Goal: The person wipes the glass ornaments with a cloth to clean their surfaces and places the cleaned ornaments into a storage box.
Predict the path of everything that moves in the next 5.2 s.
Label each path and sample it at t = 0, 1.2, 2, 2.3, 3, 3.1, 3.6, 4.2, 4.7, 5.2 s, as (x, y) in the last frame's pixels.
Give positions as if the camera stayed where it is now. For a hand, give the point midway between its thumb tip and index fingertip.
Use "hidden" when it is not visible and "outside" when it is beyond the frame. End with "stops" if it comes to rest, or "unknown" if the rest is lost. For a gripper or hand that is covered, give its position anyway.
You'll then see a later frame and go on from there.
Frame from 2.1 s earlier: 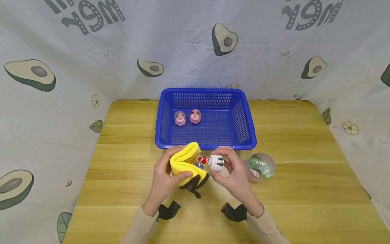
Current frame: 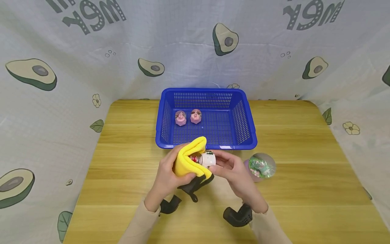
small snow globe with white base: (204, 159) (207, 163) (208, 163) (209, 168) (202, 166) (202, 172) (203, 167) (206, 160) (211, 167) (201, 159)
left hand: (201, 159) (202, 157) (208, 166) (209, 168) (198, 154) (194, 153) (197, 154) (203, 159) (212, 171) (199, 162)
right hand: (215, 162) (214, 167) (213, 162) (214, 164) (206, 167) (205, 173) (210, 171) (216, 159) (215, 161) (209, 159)

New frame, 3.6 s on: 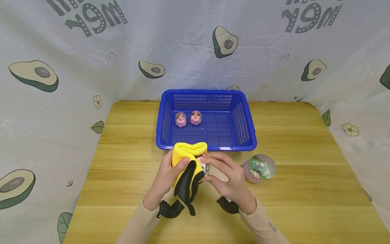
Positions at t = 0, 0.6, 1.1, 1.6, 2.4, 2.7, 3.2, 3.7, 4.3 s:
yellow and black cloth: (188, 169) (193, 167) (192, 163) (191, 167) (190, 171) (190, 171) (188, 167) (183, 162) (181, 161)
small snow globe with white base: (204, 167) (206, 161) (211, 168) (201, 160) (201, 166) (202, 165) (202, 158) (211, 154) (216, 155)
left hand: (197, 155) (203, 159) (212, 172) (199, 162) (199, 158) (200, 157) (190, 153) (182, 151) (180, 152)
right hand: (210, 171) (216, 160) (215, 162) (209, 160) (208, 169) (211, 167) (216, 159) (224, 155) (222, 157)

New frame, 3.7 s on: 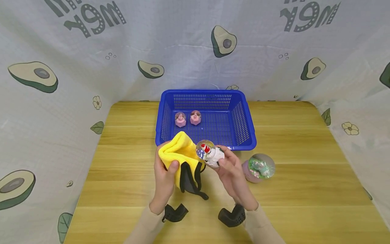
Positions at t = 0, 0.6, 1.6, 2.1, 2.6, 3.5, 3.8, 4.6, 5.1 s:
yellow and black cloth: (182, 161) (181, 160) (187, 166) (190, 167) (196, 170) stops
small snow globe with white base: (210, 153) (215, 154) (210, 159) (205, 160) (208, 166) (206, 164) stops
left hand: (181, 151) (179, 152) (191, 160) (197, 156) (207, 166) (206, 163) (203, 159) stops
right hand: (223, 154) (221, 156) (214, 162) (214, 161) (213, 166) (212, 163) (210, 165) (213, 169) (215, 163)

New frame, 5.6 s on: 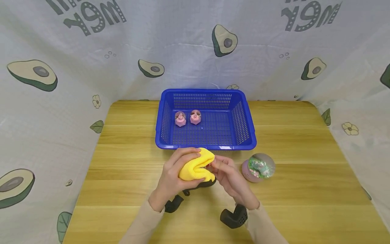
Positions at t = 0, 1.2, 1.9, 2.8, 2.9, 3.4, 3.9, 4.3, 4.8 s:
yellow and black cloth: (197, 167) (187, 172) (196, 164) (188, 169) (189, 171) (188, 176) (189, 175) (191, 170) (182, 168)
small snow globe with white base: (210, 166) (204, 171) hidden (200, 161) (201, 162) (200, 173) (204, 170) (208, 162) (215, 147)
left hand: (209, 167) (197, 156) (210, 169) (195, 155) (197, 156) (197, 158) (197, 159) (199, 159) (187, 157)
right hand: (214, 162) (206, 175) (215, 159) (209, 160) (210, 162) (205, 178) (208, 175) (213, 161) (221, 143)

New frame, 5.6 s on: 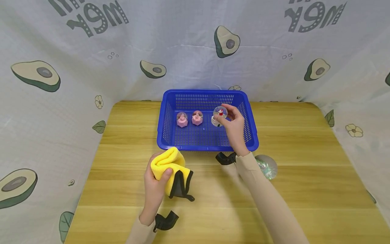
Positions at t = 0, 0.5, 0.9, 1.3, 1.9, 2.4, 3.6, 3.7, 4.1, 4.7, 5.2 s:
right hand: (226, 109) (224, 102) (221, 103) (220, 108) (220, 113) (219, 107) (252, 106) (257, 111) (275, 134) (282, 163) (271, 174)

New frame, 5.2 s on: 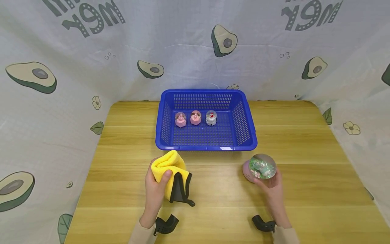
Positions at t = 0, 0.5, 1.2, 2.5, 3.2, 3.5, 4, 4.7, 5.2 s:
yellow and black cloth: (172, 174) (172, 174) (172, 174) (181, 171) (180, 170) (184, 173) (195, 179) (189, 172) (186, 168)
large snow globe with pink base: (260, 168) (260, 168) (263, 166) (226, 169) (213, 174) (209, 176) (216, 182) (210, 180) (207, 175)
left hand: (175, 165) (175, 166) (175, 165) (185, 160) (186, 159) (192, 162) (209, 178) (204, 173) (202, 166)
right hand: (270, 172) (265, 171) (270, 171) (237, 168) (227, 172) (223, 173) (221, 175) (219, 175) (218, 172)

